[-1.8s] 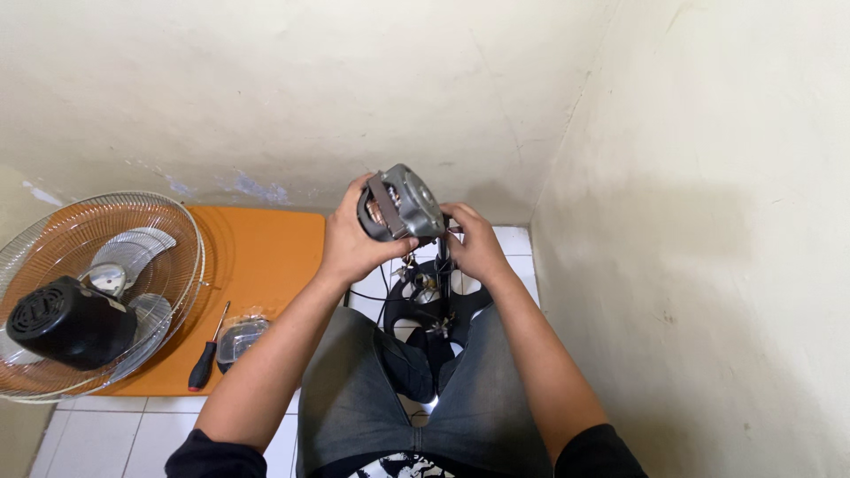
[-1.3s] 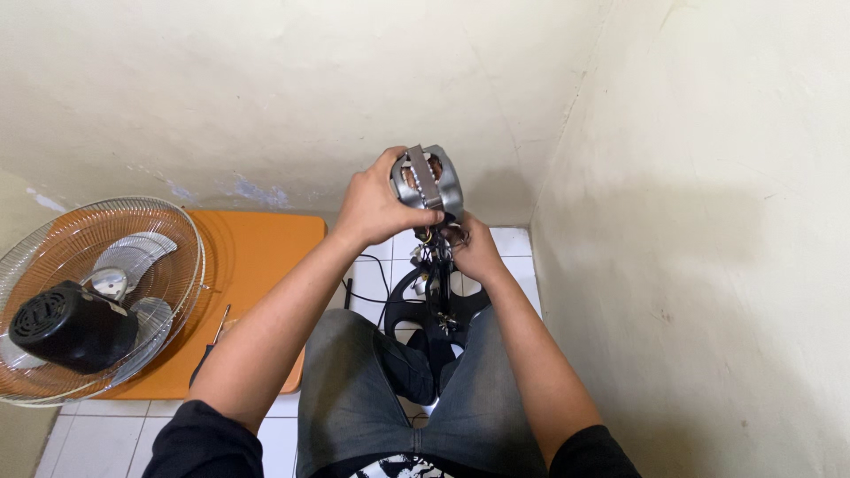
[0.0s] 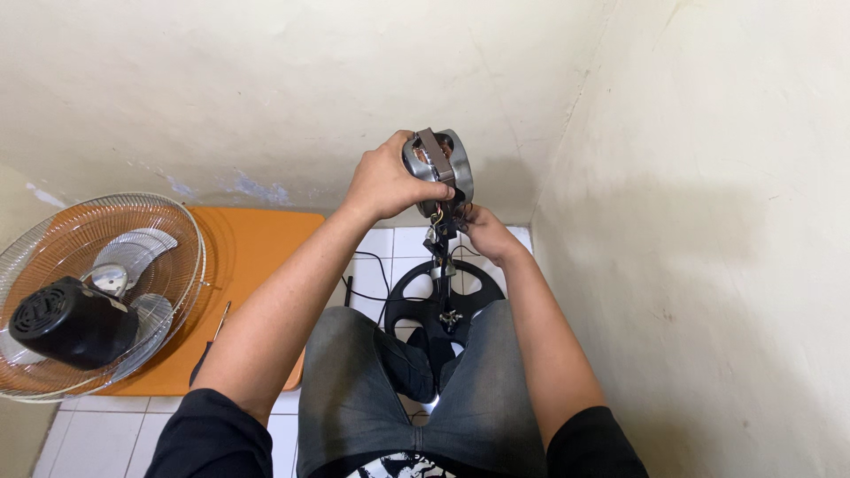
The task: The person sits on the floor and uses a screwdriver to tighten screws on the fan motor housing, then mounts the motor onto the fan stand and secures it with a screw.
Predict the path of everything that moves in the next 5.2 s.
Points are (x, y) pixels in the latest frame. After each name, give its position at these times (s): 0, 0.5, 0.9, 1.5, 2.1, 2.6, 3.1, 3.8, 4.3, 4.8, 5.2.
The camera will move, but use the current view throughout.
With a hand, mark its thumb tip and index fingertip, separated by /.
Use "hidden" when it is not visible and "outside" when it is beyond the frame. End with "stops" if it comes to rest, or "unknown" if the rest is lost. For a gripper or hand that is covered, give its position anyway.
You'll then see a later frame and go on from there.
grey metal fan motor: (438, 166) (439, 164) (439, 163) (445, 166) (438, 166) (443, 172) (445, 183) (444, 188) stops
left hand: (447, 197)/(415, 145) (449, 189)/(415, 145) (450, 190)/(413, 143) (454, 199)/(414, 150) (446, 193)/(408, 151) (450, 200)/(412, 155) (450, 213)/(412, 161) (446, 189)/(408, 160) (404, 185)/(412, 167) (408, 201)/(408, 174) (424, 213)/(407, 161)
right hand: (454, 225)/(444, 215) (461, 222)/(451, 204) (448, 242)/(452, 203) (442, 226)/(446, 213) (456, 229)/(451, 213) (445, 230)/(447, 211) (448, 238)/(455, 208) (445, 251)/(476, 208) (473, 248)/(481, 201) (442, 231)/(481, 169) (467, 221)/(474, 160)

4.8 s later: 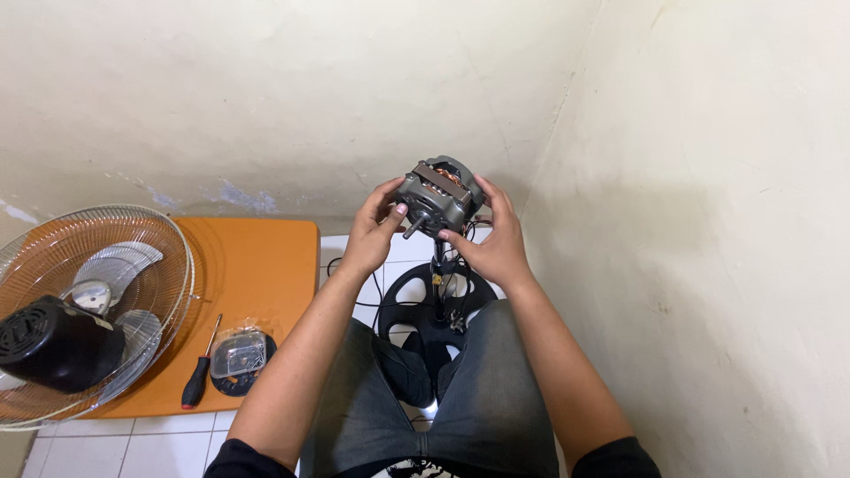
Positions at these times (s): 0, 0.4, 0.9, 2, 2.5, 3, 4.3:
left hand: (404, 208)/(403, 181) (420, 220)/(402, 167) (427, 220)/(408, 169) (422, 223)/(408, 168) (423, 225)/(404, 170) (421, 229)/(405, 169) (276, 310)/(269, 293)
right hand: (440, 237)/(476, 174) (464, 226)/(469, 165) (470, 223)/(468, 162) (499, 212)/(481, 177) (477, 215)/(478, 176) (484, 231)/(482, 179) (387, 299)/(394, 289)

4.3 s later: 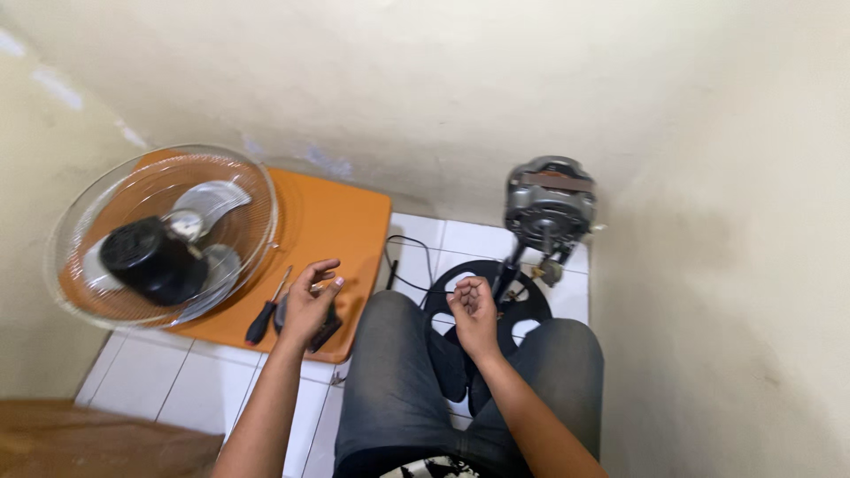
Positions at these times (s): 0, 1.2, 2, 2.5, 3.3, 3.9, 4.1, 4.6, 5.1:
black and red screwdriver: (267, 311) (266, 299) (324, 291) (344, 299) (339, 302) (336, 305) (336, 305) (347, 293) (364, 280)
small metal screw: hidden hidden hidden hidden hidden hidden hidden (307, 284) (335, 272)
left hand: (341, 282)/(336, 263) (276, 316)/(264, 303) (333, 308)/(323, 294) (319, 309)/(323, 309) (325, 309)/(319, 313) (323, 309)/(320, 311) (322, 310)/(316, 312) (303, 285)/(307, 281) (329, 279)/(331, 277)
right hand: (450, 294)/(459, 286) (326, 300)/(315, 292) (335, 300)/(331, 303) (344, 295)/(342, 304) (338, 303)/(341, 312) (334, 305)/(342, 313) (333, 305)/(341, 313) (345, 294)/(345, 299) (379, 261)/(363, 267)

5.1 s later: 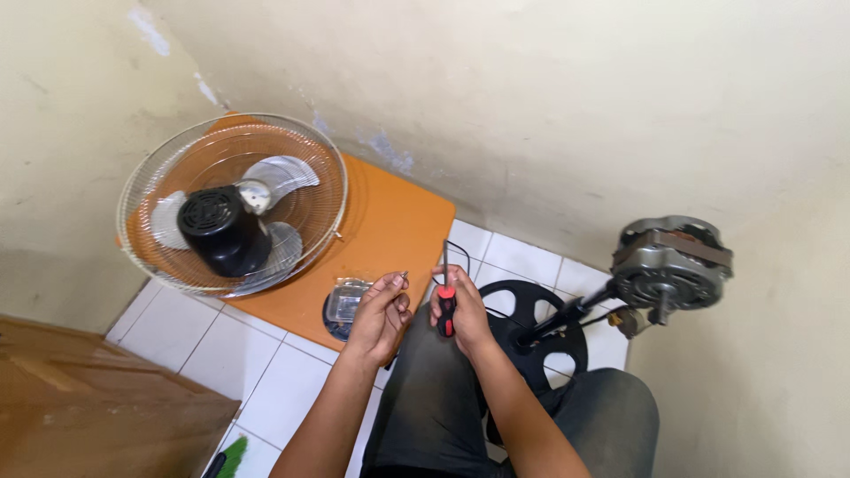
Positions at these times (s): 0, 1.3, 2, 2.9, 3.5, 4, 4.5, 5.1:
black and red screwdriver: (446, 296) (576, 362) (573, 360) (557, 379) (554, 380) (553, 380) (573, 379) (583, 379)
small metal screw: (404, 275) (587, 344) (581, 326) (587, 311) (593, 316) (600, 319) (614, 307) (616, 304)
left hand: (396, 281)/(398, 279) (585, 386)/(583, 348) (583, 380)/(587, 348) (562, 385)/(559, 367) (556, 385)/(558, 370) (555, 385)/(558, 372) (578, 386)/(578, 372) (589, 384)/(590, 374)
right hand: (453, 274)/(434, 276) (582, 332)/(570, 321) (590, 333)/(581, 322) (597, 312)/(586, 309) (599, 316)/(593, 319) (605, 319)/(596, 323) (624, 312)/(611, 310) (623, 310)/(608, 303)

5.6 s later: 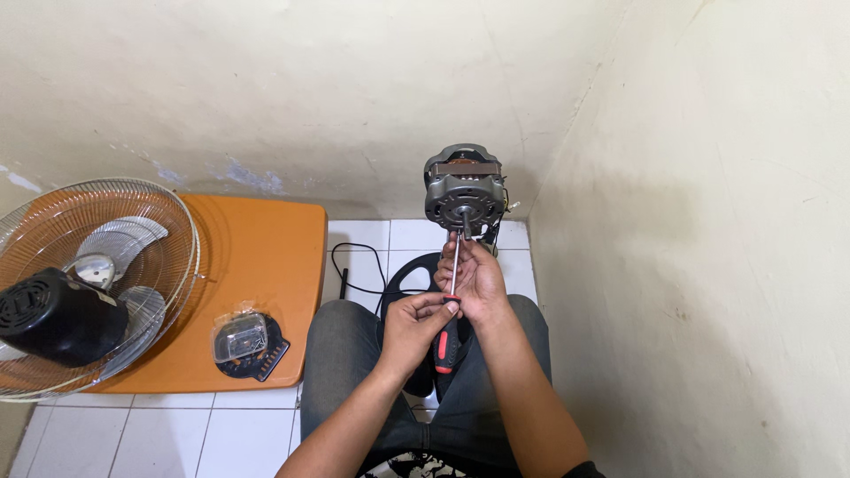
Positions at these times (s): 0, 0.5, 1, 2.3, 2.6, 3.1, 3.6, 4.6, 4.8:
black and red screwdriver: (452, 305) (453, 303) (452, 302) (447, 308) (433, 320) (359, 335) (283, 359) (227, 361) (230, 361)
small metal screw: (458, 234) (458, 233) (458, 233) (458, 235) (451, 251) (362, 271) (285, 298) hidden hidden
left hand: (454, 306)/(458, 299) (452, 303)/(458, 297) (452, 300)/(457, 294) (449, 307)/(453, 303) (434, 321)/(438, 314) (357, 336)/(363, 328) (288, 355)/(296, 352) (244, 347)/(241, 353) (247, 348)/(243, 354)
right hand: (465, 239)/(451, 237) (463, 237)/(452, 236) (467, 239)/(452, 237) (464, 236)/(453, 237) (456, 247)/(449, 254) (365, 268)/(359, 271) (293, 293)/(289, 295) (274, 327)/(266, 319) (277, 328)/(268, 323)

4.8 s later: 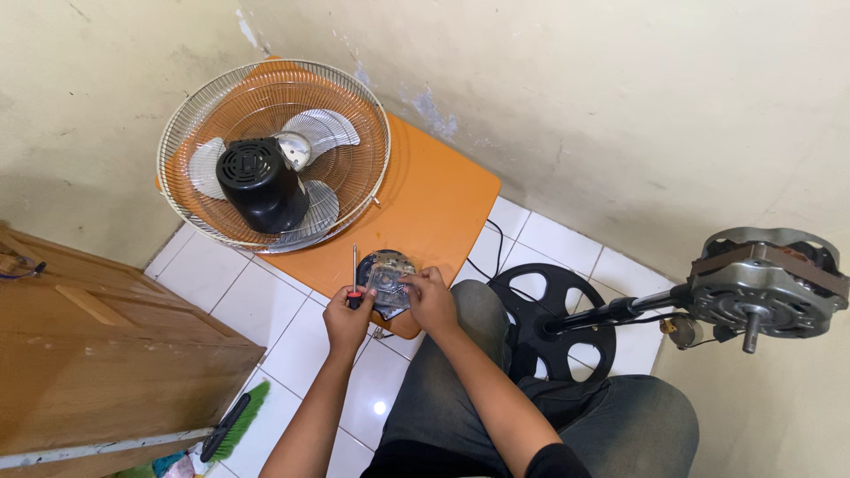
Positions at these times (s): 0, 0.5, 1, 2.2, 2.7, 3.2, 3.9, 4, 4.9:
black and red screwdriver: (353, 295) (355, 293) (352, 293) (340, 291) (380, 308) (517, 362) (632, 420) (633, 419) (554, 384)
small metal screw: hidden hidden hidden (424, 261) (452, 257) (566, 295) (687, 353) (685, 351) (604, 323)
left hand: (373, 291)/(365, 294) (375, 289)/(368, 292) (373, 289)/(366, 295) (358, 280)/(353, 286) (379, 326)/(380, 298) (512, 381)/(525, 343) (625, 437)/(644, 405) (626, 436)/(646, 404) (566, 399)/(567, 373)
right hand: (408, 288)/(402, 279) (403, 288)/(404, 285) (406, 294)/(404, 290) (438, 260)/(429, 263) (456, 260)/(454, 260) (579, 295)/(571, 296) (695, 359)/(687, 356) (693, 357)/(686, 353) (618, 330)/(603, 324)

